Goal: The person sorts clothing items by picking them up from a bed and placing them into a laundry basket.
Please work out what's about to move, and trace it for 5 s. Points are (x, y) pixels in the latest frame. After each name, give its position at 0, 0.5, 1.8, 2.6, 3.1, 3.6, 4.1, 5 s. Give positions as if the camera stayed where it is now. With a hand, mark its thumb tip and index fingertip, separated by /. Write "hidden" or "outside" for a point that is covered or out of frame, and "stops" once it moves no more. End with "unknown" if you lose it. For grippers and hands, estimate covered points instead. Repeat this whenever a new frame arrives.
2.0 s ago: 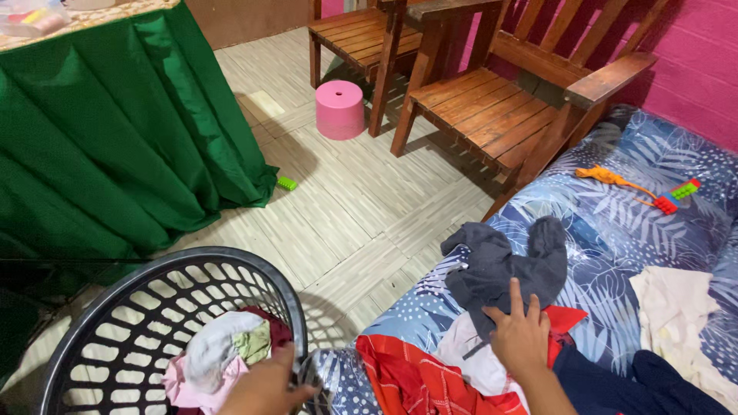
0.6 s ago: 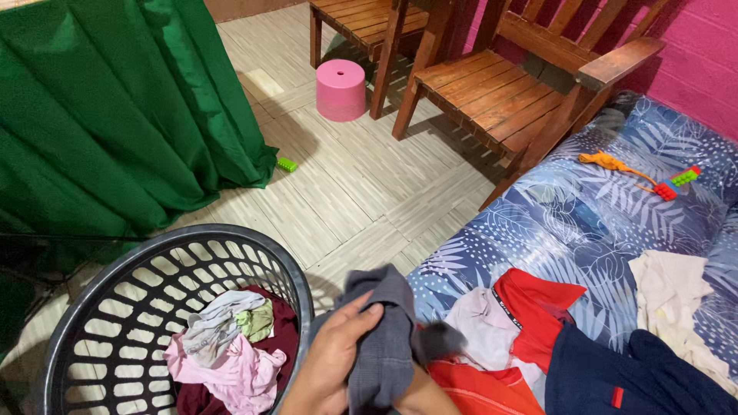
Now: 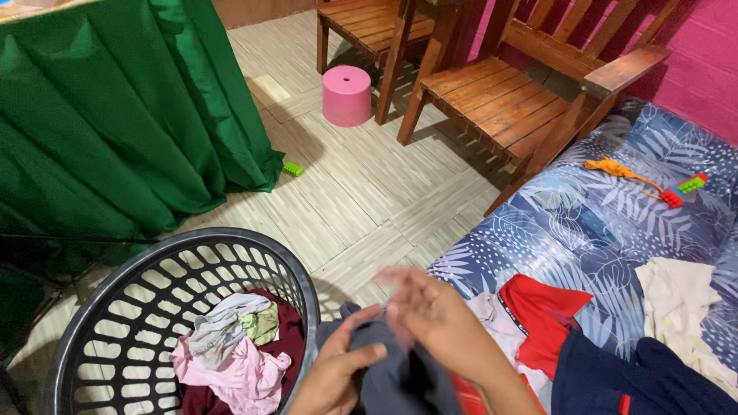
dark gray garment: (390, 369) (412, 348) (398, 354) (413, 346) (387, 337) (407, 347) (376, 335) (382, 337)
left hand: (379, 349)/(382, 313) (393, 352)/(382, 300) (364, 325)/(394, 319) (378, 333)/(382, 311) (400, 360)/(399, 301) (382, 353)/(400, 328) (338, 337)/(388, 298) (365, 323)/(391, 322)
right hand: (385, 316)/(374, 294) (430, 313)/(412, 305) (456, 312)/(441, 316) (467, 305)/(461, 299) (430, 339)/(421, 330) (467, 312)/(472, 324) (433, 334)/(439, 338) (431, 347)/(432, 346)

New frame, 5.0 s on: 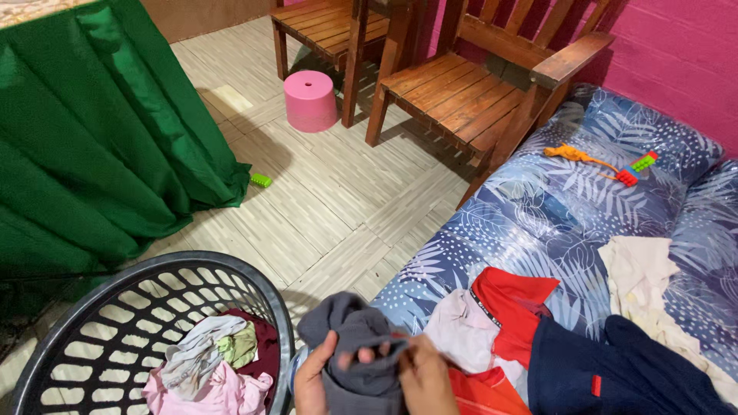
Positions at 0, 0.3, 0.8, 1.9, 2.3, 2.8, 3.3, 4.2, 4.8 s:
dark gray garment: (355, 348) (366, 343) (362, 355) (399, 411) (412, 366) (387, 371) (408, 367) (398, 367) (393, 374)
left hand: (331, 339)/(359, 334) (379, 372)/(379, 332) (329, 350)/(318, 320) (398, 354)/(415, 358) (362, 347)/(353, 329) (344, 320)/(380, 317) (384, 348)/(379, 314) (385, 339)/(369, 322) (367, 361)/(385, 338)
right hand: (404, 353)/(405, 351) (410, 357)/(416, 343) (426, 383)/(437, 333) (416, 383)/(403, 351) (447, 325)/(426, 313) (415, 330)/(402, 324) (464, 319)/(442, 331) (423, 333)/(410, 317) (407, 315)/(420, 314)

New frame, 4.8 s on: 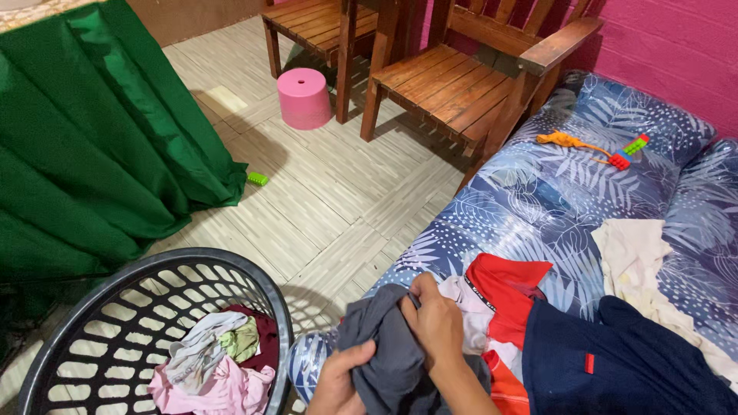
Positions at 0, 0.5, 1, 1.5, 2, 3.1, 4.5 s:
dark gray garment: (392, 352) (386, 322) (378, 340) (375, 326) (374, 342) (188, 347) (220, 359)
red shorts with white stripes: (505, 386) (505, 386) (505, 386) (505, 386) (505, 386) (417, 363) (422, 341)
left hand: (365, 339)/(383, 318) (388, 309)/(372, 283) (363, 324)/(382, 315) (392, 323)/(390, 313) (364, 304)/(382, 297) (275, 356)/(254, 360) (367, 329)/(375, 306)
right hand: (405, 297)/(417, 295) (413, 280)/(414, 272) (390, 310)/(386, 292) (407, 295)/(405, 310) (414, 297)/(403, 297) (439, 395)/(435, 350) (479, 328)/(457, 310)

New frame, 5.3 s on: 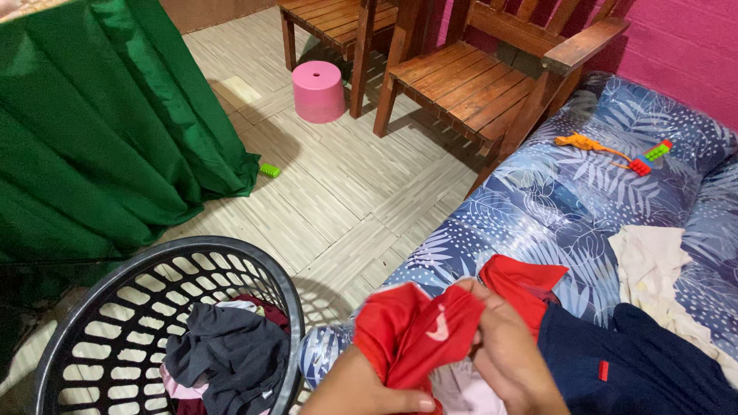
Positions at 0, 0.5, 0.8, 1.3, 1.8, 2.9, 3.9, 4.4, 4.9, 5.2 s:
red shorts with white stripes: (413, 334) (372, 321) (370, 341) (373, 337) (375, 340) (201, 379) stops
navy printed shirt: (628, 363) (628, 363) (628, 363) (628, 363) (628, 363) (628, 363) outside outside outside outside
left hand: (422, 380)/(410, 307) (325, 319)/(345, 306) (394, 354)/(394, 331) (316, 318)/(342, 316) (322, 334)/(322, 327) (378, 403)/(363, 363) outside/(466, 404) (377, 368)/(398, 369) outside/(437, 403) (353, 360)/(362, 347)
right hand: (458, 310)/(450, 292) (477, 315)/(481, 277) (405, 344)/(398, 320) (446, 310)/(442, 288) (420, 308)/(428, 297) (592, 391)/(595, 374) outside (522, 406)/(524, 385) (515, 386)/(508, 394) (599, 376)/(576, 369)

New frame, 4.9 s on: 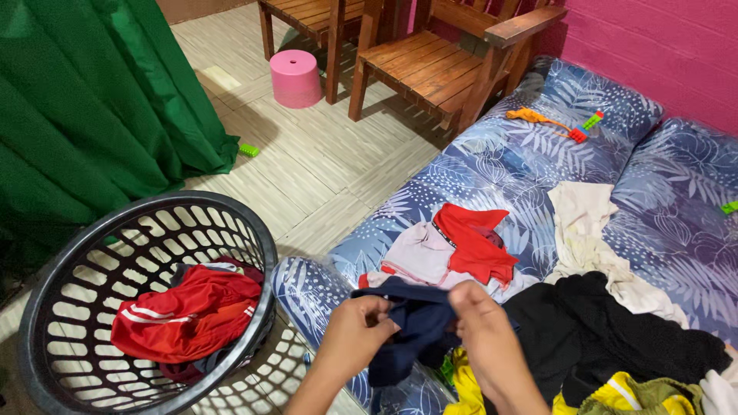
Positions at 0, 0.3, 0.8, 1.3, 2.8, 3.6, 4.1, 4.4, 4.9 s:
navy printed shirt: (413, 329) (427, 317) (399, 325) (445, 325) (404, 325) (399, 331) (387, 343) (376, 328) (382, 316)
left hand: (394, 324)/(393, 315) (321, 287)/(330, 278) (351, 275)/(347, 248) (360, 323)/(387, 304) (416, 354)/(425, 317) (427, 365)/(420, 297) (353, 297)/(383, 297) (385, 312)/(401, 298) (315, 298)/(323, 283)
right hand: (455, 293)/(450, 301) (524, 282)/(508, 282) (459, 314)/(449, 302) (519, 291)/(508, 287) (455, 296)/(453, 278) (453, 300)/(438, 288) (436, 313)/(423, 314) (420, 310)/(414, 311) (485, 283)/(488, 274)

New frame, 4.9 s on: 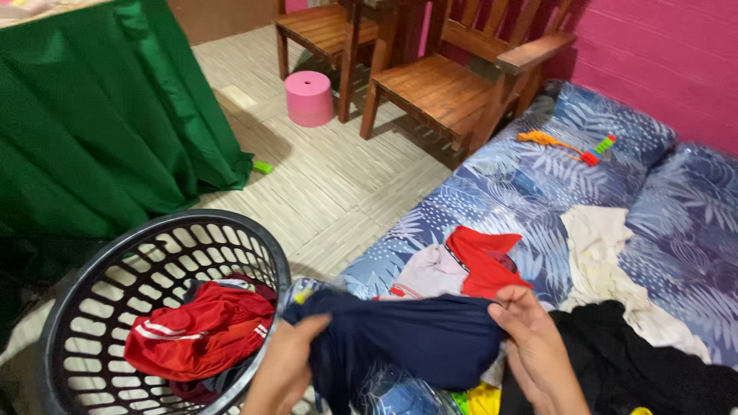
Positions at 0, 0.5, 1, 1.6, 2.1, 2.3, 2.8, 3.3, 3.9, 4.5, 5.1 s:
navy printed shirt: (392, 340) (140, 278) (200, 343) stops
red and pale pink shirt: (459, 270) (459, 270) (459, 270) (459, 311) (454, 309) (385, 310) (397, 328) (436, 329) (457, 347) (425, 348) (448, 355)
left hand: (326, 319)/(333, 304) (131, 266)/(158, 251) (335, 350)/(313, 327) (400, 365)/(375, 309) (375, 290)/(398, 279) (308, 264)/(345, 241) (280, 283)/(312, 278) (416, 340)/(416, 315) (358, 325)/(379, 315) (421, 393)/(435, 340) (421, 334)/(432, 298)
right hand: (498, 309)/(501, 301) (468, 329)/(466, 326) (435, 370)/(423, 344) (483, 306)/(463, 297) (537, 333)/(529, 299) (489, 383)/(488, 336) (476, 322)/(491, 288) (430, 357)/(426, 330) (535, 314)/(527, 306) (438, 375)/(419, 355) (475, 339)/(463, 334)

